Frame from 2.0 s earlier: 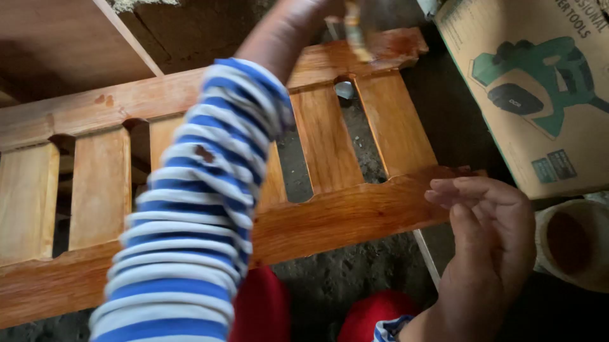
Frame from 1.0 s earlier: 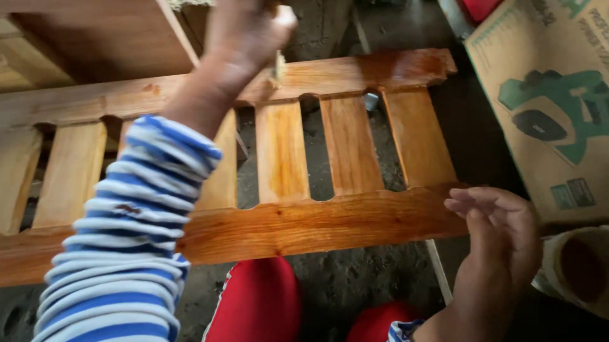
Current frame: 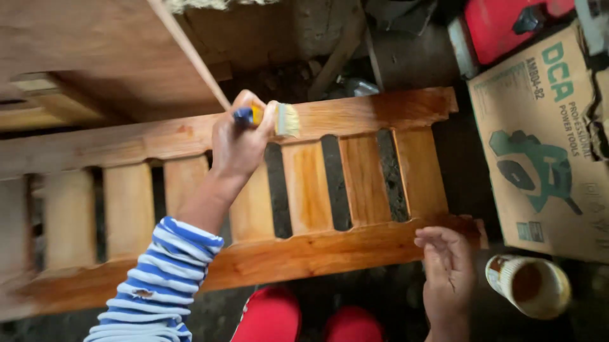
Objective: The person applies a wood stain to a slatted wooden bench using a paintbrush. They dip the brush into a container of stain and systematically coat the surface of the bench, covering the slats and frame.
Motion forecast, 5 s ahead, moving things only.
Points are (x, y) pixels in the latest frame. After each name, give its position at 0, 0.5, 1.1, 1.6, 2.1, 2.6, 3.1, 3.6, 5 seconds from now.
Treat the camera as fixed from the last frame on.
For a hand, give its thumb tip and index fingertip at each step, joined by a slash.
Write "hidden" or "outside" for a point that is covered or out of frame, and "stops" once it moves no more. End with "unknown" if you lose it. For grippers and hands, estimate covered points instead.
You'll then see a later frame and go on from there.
paintbrush with yellow and blue handle: (268, 118) (179, 218) (233, 266) (357, 219) (476, 95) (336, 115) (458, 94) (276, 120) (457, 111)
left hand: (277, 103)/(264, 120) (149, 213)/(165, 212) (229, 258)/(235, 256) (382, 210)/(346, 182) outside outside/(306, 319) (267, 322)/(267, 294) (226, 305)/(229, 278) (226, 293)/(230, 268)
right hand: (429, 244)/(428, 232) outside/(415, 325) (315, 318)/(313, 275) (349, 230)/(353, 209) (471, 93)/(470, 93) (337, 111)/(337, 111) (457, 90)/(459, 91) (272, 121)/(276, 115) (455, 112)/(459, 108)

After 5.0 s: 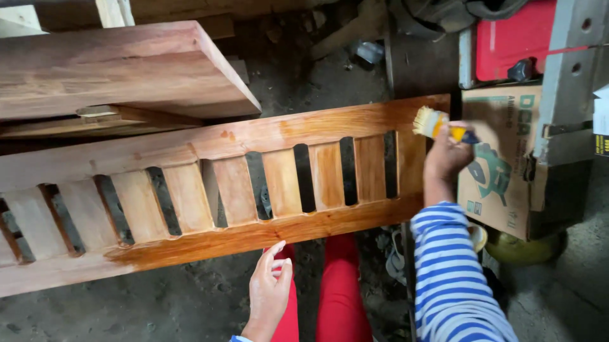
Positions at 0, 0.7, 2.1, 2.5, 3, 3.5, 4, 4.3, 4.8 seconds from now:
paintbrush with yellow and blue handle: (445, 129) (416, 127) (428, 127) (276, 149) (387, 128) (246, 145) (361, 128) (230, 157) (393, 137)
left hand: (285, 262)/(282, 244) (295, 267)/(290, 250) (296, 263)/(292, 247) (282, 264)/(277, 247) (259, 269)/(256, 251) (247, 269)/(242, 251) (251, 279)/(247, 260) (260, 280)/(256, 262) (253, 289)/(249, 271)
right hand: (444, 129)/(447, 128) (414, 127)/(418, 124) (418, 121)/(422, 125) (274, 159)/(275, 147) (385, 119)/(387, 125) (243, 151)/(245, 137) (358, 118)/(363, 124) (232, 160)/(231, 153) (391, 132)/(392, 131)

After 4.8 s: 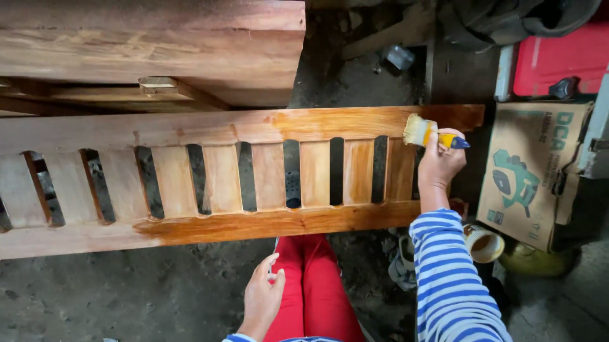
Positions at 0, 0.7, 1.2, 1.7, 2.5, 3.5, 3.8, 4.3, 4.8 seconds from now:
paintbrush with yellow and blue handle: (436, 137) (369, 131) (425, 151) (338, 164) (356, 221) (373, 214) (384, 149) (376, 212) (381, 166)
left hand: (281, 270)/(276, 253) (282, 270)/(276, 254) (282, 278)/(277, 262) (294, 278)/(289, 261) (272, 277)/(268, 260) (277, 277)/(272, 260) (281, 274)/(276, 257) (284, 270)/(280, 253) (270, 272)/(267, 255)
right hand: (434, 132)/(436, 131) (366, 131)/(373, 127) (422, 150)/(425, 149) (339, 178)/(332, 164) (355, 229)/(349, 222) (372, 221)/(367, 213) (380, 159)/(379, 150) (377, 219)/(370, 214) (378, 172)/(377, 167)

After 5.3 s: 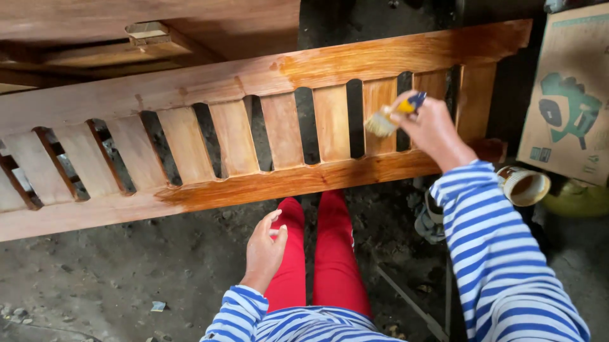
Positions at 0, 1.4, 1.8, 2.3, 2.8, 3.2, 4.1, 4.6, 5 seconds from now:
paintbrush with yellow and blue handle: (395, 112) (380, 168) (373, 162) (391, 151) (387, 136) (380, 115) (377, 118) (394, 104) (349, 111)
left hand: (282, 229)/(279, 212) (275, 228)/(273, 210) (279, 228)/(278, 210) (275, 224)/(273, 207) (275, 224)/(273, 207) (277, 226)/(276, 208) (277, 224)/(275, 207) (286, 222)/(284, 205) (291, 221)/(289, 204)
right hand: (389, 116)/(392, 111) (378, 175)/(372, 169) (369, 166)/(362, 162) (382, 160)/(382, 153) (377, 146)/(378, 139) (373, 130)/(372, 118) (369, 128)/(366, 122) (384, 106)/(389, 101) (344, 122)/(344, 117)

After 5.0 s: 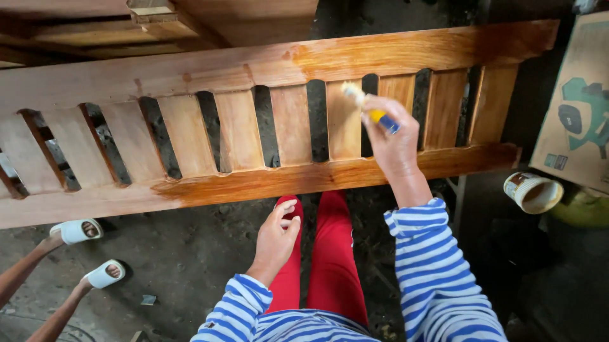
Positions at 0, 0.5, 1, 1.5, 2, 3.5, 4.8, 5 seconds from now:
paintbrush with yellow and blue handle: (369, 107) (353, 131) (352, 162) (349, 55) (304, 60) (264, 81) (355, 33) (482, 32)
left hand: (297, 221)/(295, 203) (291, 219)/(289, 203) (286, 223)/(284, 206) (284, 225)/(282, 209) (273, 220)/(268, 204) (273, 221)/(270, 205) (260, 223)/(258, 208) (263, 223)/(263, 209)
right hand: (362, 119)/(363, 114) (353, 140)/(351, 132) (348, 168)/(345, 161) (348, 49)/(353, 48) (314, 59)/(317, 60) (266, 87)/(265, 82) (351, 31)/(358, 26) (477, 16)/(489, 20)

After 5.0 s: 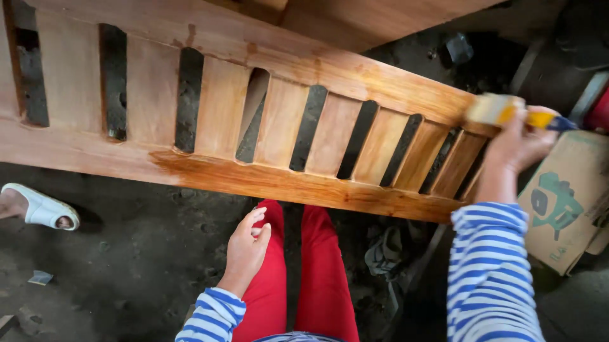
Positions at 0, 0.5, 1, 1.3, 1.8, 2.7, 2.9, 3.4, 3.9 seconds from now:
paintbrush with yellow and blue handle: (519, 115) (401, 94) (556, 128) (566, 122) (510, 124) (428, 100) (345, 91) (492, 107) (265, 54)
left hand: (266, 226)/(266, 210) (303, 223)/(300, 206) (320, 221)/(315, 206) (333, 221)/(329, 206) (342, 218)/(337, 203) (334, 219)/(330, 204) (314, 218)/(310, 201) (279, 219)/(276, 203) (257, 216)/(256, 200)
right hand: (519, 101)/(528, 108) (397, 92)/(403, 91) (556, 125)/(567, 125) (560, 116)/(569, 119) (507, 121)/(516, 120) (417, 101)/(428, 97) (337, 97)/(346, 89) (487, 101)/(496, 99) (265, 52)/(264, 49)

